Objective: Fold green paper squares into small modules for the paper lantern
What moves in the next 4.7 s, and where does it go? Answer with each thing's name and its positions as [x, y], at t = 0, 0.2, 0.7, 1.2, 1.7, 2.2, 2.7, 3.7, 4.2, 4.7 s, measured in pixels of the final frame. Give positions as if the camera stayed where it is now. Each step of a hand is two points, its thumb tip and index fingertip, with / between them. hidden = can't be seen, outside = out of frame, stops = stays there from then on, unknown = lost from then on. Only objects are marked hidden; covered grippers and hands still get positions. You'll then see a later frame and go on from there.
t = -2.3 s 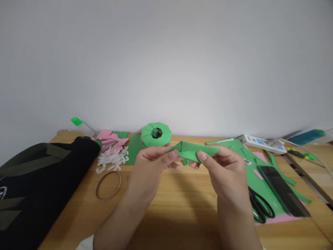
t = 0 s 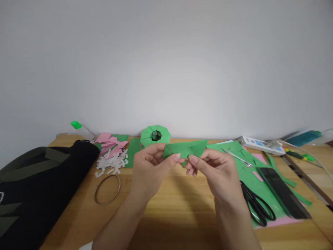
folded green paper sheet: [185, 149] [183, 149] [181, 146] [186, 150] [193, 150] [197, 146] [192, 147] [192, 153] [182, 152] [178, 151]
left hand: [182, 155]/[178, 151] [180, 153]/[176, 148] [177, 150]/[173, 145] [183, 157]/[179, 144] [188, 158]/[191, 153] [186, 155]/[181, 146] [187, 161]/[185, 152] [182, 161]/[186, 148] [169, 147]/[171, 145] [168, 144]/[168, 141]
right hand: [189, 157]/[191, 166] [191, 157]/[187, 165] [191, 158]/[190, 156] [190, 158]/[194, 166] [199, 157]/[204, 164] [203, 152]/[207, 160] [200, 150]/[205, 158] [205, 152]/[204, 168] [200, 154]/[189, 149] [190, 161]/[189, 163]

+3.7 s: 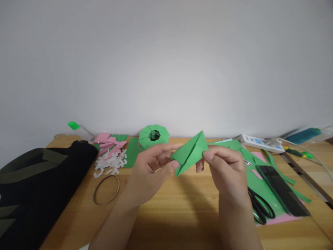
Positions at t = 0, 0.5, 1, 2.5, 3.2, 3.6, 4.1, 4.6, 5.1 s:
folded green paper sheet: [190, 153] [180, 152] [176, 151] [193, 137] [194, 145] [192, 156] [193, 165] [194, 154] [190, 158]
left hand: [180, 161]/[184, 148] [167, 147]/[169, 145] [166, 144]/[165, 141] [182, 158]/[177, 145] [169, 149]/[174, 149] [171, 157]/[183, 155] [176, 168]/[189, 158] [175, 156]/[184, 150] [181, 157]/[183, 152]
right hand: [204, 151]/[203, 167] [198, 154]/[187, 149] [188, 161]/[188, 162] [189, 153]/[195, 162] [214, 143]/[246, 120] [196, 164]/[189, 163] [195, 170]/[190, 161] [190, 163]/[184, 158] [195, 164]/[192, 151]

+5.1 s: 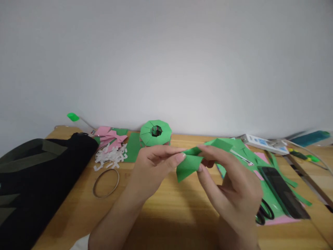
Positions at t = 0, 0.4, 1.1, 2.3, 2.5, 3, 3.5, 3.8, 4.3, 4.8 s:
folded green paper sheet: [196, 157] [194, 157] [195, 157] [199, 174] [199, 174] [199, 178] [198, 176] [182, 174] [187, 144] [185, 140]
left hand: [185, 155]/[187, 151] [182, 152]/[190, 152] [187, 155]/[195, 148] [188, 159]/[194, 168] [191, 160]/[198, 164] [191, 164]/[197, 169] [190, 162]/[192, 150] [182, 151]/[181, 142] [174, 146]/[171, 130] [180, 152]/[179, 148]
right hand: [199, 164]/[199, 150] [200, 157]/[199, 159] [201, 157]/[201, 162] [200, 160]/[199, 164] [199, 160]/[199, 165] [195, 164]/[196, 169] [199, 159]/[198, 165] [196, 162]/[198, 170] [201, 148]/[203, 147] [207, 146]/[209, 137]

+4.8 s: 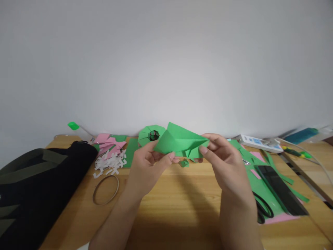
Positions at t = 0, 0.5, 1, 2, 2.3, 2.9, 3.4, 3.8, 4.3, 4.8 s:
folded green paper sheet: [180, 142] [177, 141] [183, 146] [177, 143] [171, 144] [182, 164] [180, 165] [184, 167] [184, 168] [182, 169]
left hand: [176, 153]/[175, 150] [184, 155]/[180, 152] [173, 155]/[181, 149] [180, 153]/[170, 151] [179, 154]/[171, 145] [172, 160]/[184, 147] [176, 165]/[187, 149] [177, 167]/[193, 152] [175, 166]/[189, 150] unknown
right hand: [199, 146]/[201, 138] [191, 154]/[195, 147] [198, 151]/[206, 128] [197, 171]/[194, 166] [196, 157]/[191, 151] [196, 164]/[192, 158] [195, 162]/[192, 161] [196, 161]/[190, 150] [195, 163]/[191, 154] [197, 163]/[191, 161]

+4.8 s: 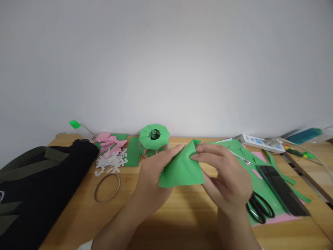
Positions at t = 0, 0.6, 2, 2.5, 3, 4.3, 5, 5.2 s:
folded green paper sheet: [183, 168] [184, 172] [192, 168] [185, 160] [186, 161] [187, 160] [183, 160] [187, 153]
right hand: [198, 162]/[192, 160] [196, 166]/[190, 163] [198, 164]/[197, 162] [194, 159]/[197, 142] [196, 157]/[193, 150] [194, 163]/[190, 162] [205, 151]/[205, 146] [208, 147]/[210, 144]

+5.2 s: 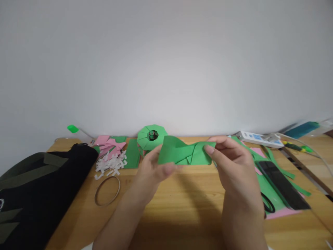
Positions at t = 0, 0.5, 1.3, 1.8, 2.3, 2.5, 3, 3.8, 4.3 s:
folded green paper sheet: [184, 153] [167, 153] [163, 154] [164, 146] [165, 149] [164, 150] [163, 148] [164, 151] [167, 151]
left hand: [171, 152]/[183, 148] [178, 153]/[173, 151] [174, 153]/[166, 144] [177, 151]/[175, 157] [179, 152]/[180, 153] [179, 152]/[181, 154] [177, 150]/[178, 153] [178, 152]/[179, 153] [184, 156]/[185, 153]
right hand: [205, 146]/[206, 143] [186, 158]/[186, 155] [189, 165]/[179, 156] [189, 164]/[180, 153] [192, 155]/[185, 151] [189, 156]/[187, 164] [185, 160]/[182, 165] [184, 155]/[183, 159] [185, 153]/[186, 159]

